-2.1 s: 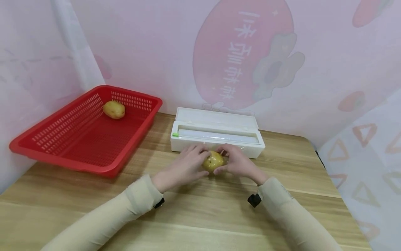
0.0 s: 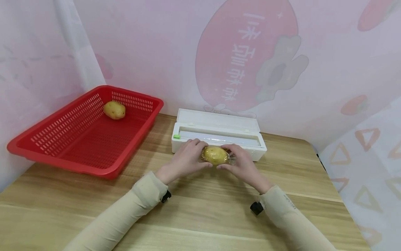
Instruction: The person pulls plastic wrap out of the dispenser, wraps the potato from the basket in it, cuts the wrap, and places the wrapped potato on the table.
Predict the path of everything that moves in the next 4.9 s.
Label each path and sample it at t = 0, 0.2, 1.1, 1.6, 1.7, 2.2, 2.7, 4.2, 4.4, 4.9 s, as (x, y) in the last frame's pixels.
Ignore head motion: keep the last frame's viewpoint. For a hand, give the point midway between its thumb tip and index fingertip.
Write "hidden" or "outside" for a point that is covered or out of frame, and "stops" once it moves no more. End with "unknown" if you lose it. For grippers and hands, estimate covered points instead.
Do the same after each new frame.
yellow potato: (215, 155) (215, 155) (213, 161) (213, 162) (213, 162) (214, 164) stops
sheet of clear plastic wrap: (216, 153) (216, 153) (213, 159) (213, 160) (214, 161) (212, 163) (204, 164) stops
left hand: (203, 156) (202, 156) (201, 162) (199, 162) (199, 161) (190, 145) (182, 138) (177, 138) stops
right hand: (212, 157) (212, 157) (212, 158) (212, 160) (213, 161) (214, 159) (207, 149) (175, 137) (172, 136) (171, 138)

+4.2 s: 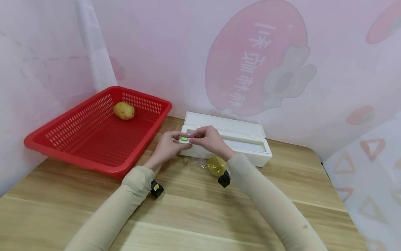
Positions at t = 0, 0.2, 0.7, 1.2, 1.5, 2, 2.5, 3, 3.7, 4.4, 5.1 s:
small green slide cutter: (184, 139) (184, 139) (182, 140) (185, 140) (185, 140) (187, 141) (188, 141) (191, 142) (191, 141) (241, 149) (265, 153)
right hand: (182, 139) (180, 138) (178, 140) (180, 140) (181, 141) (182, 141) (183, 142) (187, 143) (186, 141) (234, 150) (257, 153)

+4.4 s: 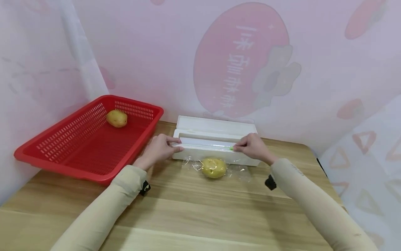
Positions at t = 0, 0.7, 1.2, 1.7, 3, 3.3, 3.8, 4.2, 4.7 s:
small green slide cutter: (232, 149) (256, 151) (261, 151) hidden (261, 150) stops
left hand: (176, 145) (176, 145) (176, 145) (176, 145) (180, 145) (181, 145) (180, 150) (176, 160) (180, 165)
right hand: (226, 150) (249, 151) (254, 151) (245, 154) (244, 164) (243, 164) (243, 168) (240, 174) (237, 174)

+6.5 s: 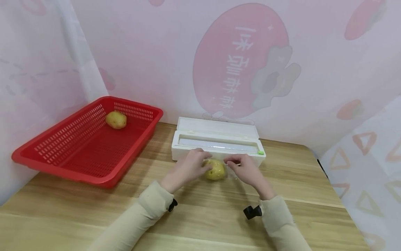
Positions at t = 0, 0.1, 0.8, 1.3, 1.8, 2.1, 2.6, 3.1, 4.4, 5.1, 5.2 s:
yellow potato: (214, 169) (214, 170) (214, 173) (214, 176) stops
sheet of clear plastic wrap: (217, 169) (217, 170) (223, 190) (219, 195) (215, 196) (216, 197) (217, 196) (217, 197) (217, 194) (216, 181) (216, 180)
left hand: (204, 163) (205, 166) (205, 168) (208, 173) (207, 173) (208, 174) (208, 173) (209, 172) (202, 177) (204, 187) (205, 188)
right hand: (217, 161) (216, 162) (209, 167) (208, 171) (207, 173) (207, 173) (209, 173) (209, 173) (216, 202) (215, 183) (215, 181)

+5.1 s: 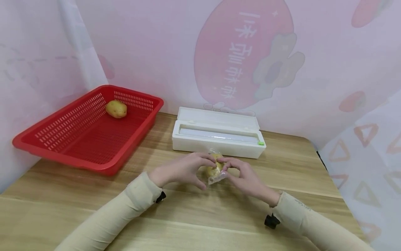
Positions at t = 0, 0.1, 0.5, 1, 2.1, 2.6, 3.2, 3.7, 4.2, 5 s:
left hand: (204, 177) (206, 178) (211, 170) (210, 165) (208, 162) (211, 168) (208, 171) stops
right hand: (215, 173) (215, 171) (214, 169) (211, 164) (214, 162) (213, 163) (213, 170) (213, 168) (214, 165) (212, 162)

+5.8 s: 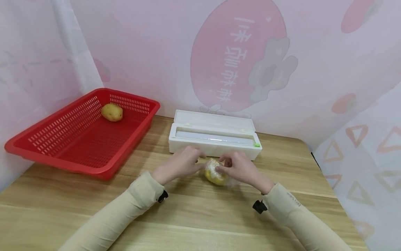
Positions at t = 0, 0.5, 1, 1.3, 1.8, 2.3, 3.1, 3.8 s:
left hand: (200, 162) (204, 168) (205, 172) (204, 172) (208, 176) (213, 177) (207, 167) (212, 169)
right hand: (210, 166) (215, 163) (214, 169) (219, 183) (216, 174) (214, 156) (209, 166) (212, 165)

